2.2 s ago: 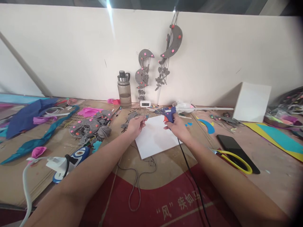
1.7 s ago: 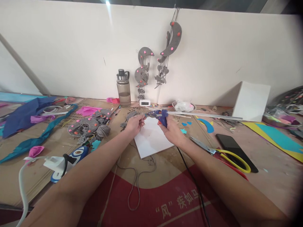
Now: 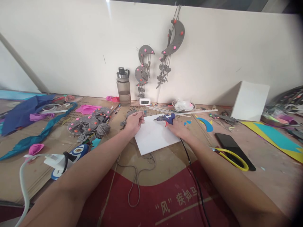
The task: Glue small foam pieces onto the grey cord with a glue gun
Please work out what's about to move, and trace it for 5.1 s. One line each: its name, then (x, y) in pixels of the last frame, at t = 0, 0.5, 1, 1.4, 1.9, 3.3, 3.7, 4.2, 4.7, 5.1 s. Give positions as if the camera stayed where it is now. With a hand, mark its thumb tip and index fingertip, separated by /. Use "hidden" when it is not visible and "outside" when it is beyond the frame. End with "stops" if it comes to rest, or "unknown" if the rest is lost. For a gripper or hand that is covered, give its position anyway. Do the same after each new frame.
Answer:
blue hot glue gun: (168, 119) (172, 131) stops
small grey foam piece: (145, 112) (154, 116) (159, 117) (158, 117) (158, 118) (159, 120) (159, 121) (164, 117) stops
left hand: (144, 112)/(144, 114) (153, 117)/(153, 116) (159, 118)/(157, 117) (158, 117)/(156, 118) (157, 118)/(156, 119) (159, 122)/(158, 122) (160, 120)/(158, 121) (165, 120)/(166, 116) (161, 118)/(160, 118) (162, 119)/(163, 120)
right hand: (167, 123)/(171, 125) (156, 119)/(159, 119) (161, 118)/(161, 120) (159, 120)/(160, 120) (159, 119)/(160, 123) (160, 122)/(160, 123) (161, 122)/(161, 122) (166, 118)/(166, 119) (164, 118)/(163, 117) (165, 118)/(166, 119)

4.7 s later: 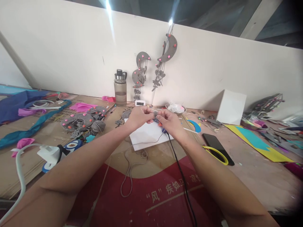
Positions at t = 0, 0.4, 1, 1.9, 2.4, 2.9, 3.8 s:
blue hot glue gun: (163, 129) (163, 129) (163, 129) (163, 129) (163, 123) (162, 113) (158, 115)
small grey foam piece: (156, 115) (157, 116) (156, 118) (138, 101) (146, 117) (144, 115) (143, 114)
left hand: (155, 116)/(154, 116) (156, 117)/(156, 118) (153, 123)/(155, 123) (138, 102)/(137, 102) (147, 116)/(145, 116) (143, 115)/(143, 116) (143, 115)/(143, 116)
right hand: (157, 116)/(157, 116) (158, 116)/(159, 118) (158, 123)/(157, 123) (159, 116)/(159, 120) (164, 127)/(166, 127) (160, 122)/(161, 115) (158, 122)/(158, 116)

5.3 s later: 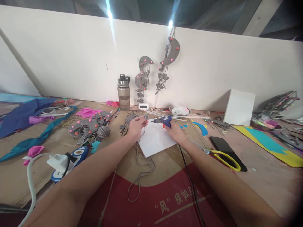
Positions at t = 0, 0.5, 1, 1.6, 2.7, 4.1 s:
blue hot glue gun: (166, 122) (157, 123) stops
small grey foam piece: (146, 117) (150, 112) (153, 113) (155, 113) (153, 114) (154, 117)
left hand: (146, 117)/(146, 118) (148, 113)/(149, 111) (152, 113)/(152, 113) (155, 116)/(155, 114) (154, 114)/(153, 116) (155, 117)/(152, 117)
right hand: (166, 127)/(167, 126) (153, 115)/(156, 116) (156, 115)/(156, 117) (158, 114)/(155, 119) (155, 117)/(155, 118) unknown

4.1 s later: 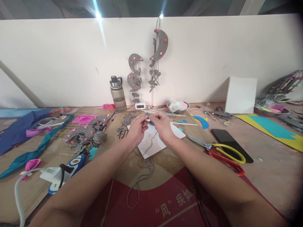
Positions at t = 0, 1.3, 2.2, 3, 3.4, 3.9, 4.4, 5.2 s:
small grey foam piece: (149, 117) (149, 112) (147, 114) (150, 117) (143, 119) (144, 121) (145, 122) (147, 120)
left hand: (149, 116)/(147, 117) (149, 113)/(149, 115) (146, 115)/(146, 116) (150, 117)/(149, 118) (143, 119)/(143, 121) (145, 122)/(144, 124) (146, 121)/(144, 123) (147, 121)/(146, 123)

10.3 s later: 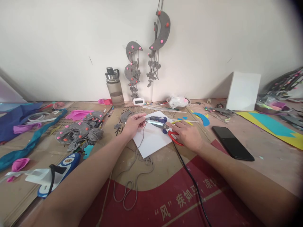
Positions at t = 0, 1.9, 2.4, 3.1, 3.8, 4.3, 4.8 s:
blue hot glue gun: (161, 120) (180, 101) (169, 115) (165, 118) stops
scissors with red and yellow handles: (169, 127) (161, 170) stops
long grey cord: (133, 170) (127, 177) (128, 177) (127, 179) stops
right hand: (175, 133)/(168, 124) (176, 109)/(177, 108) (166, 122)/(166, 120) (163, 125)/(162, 123) stops

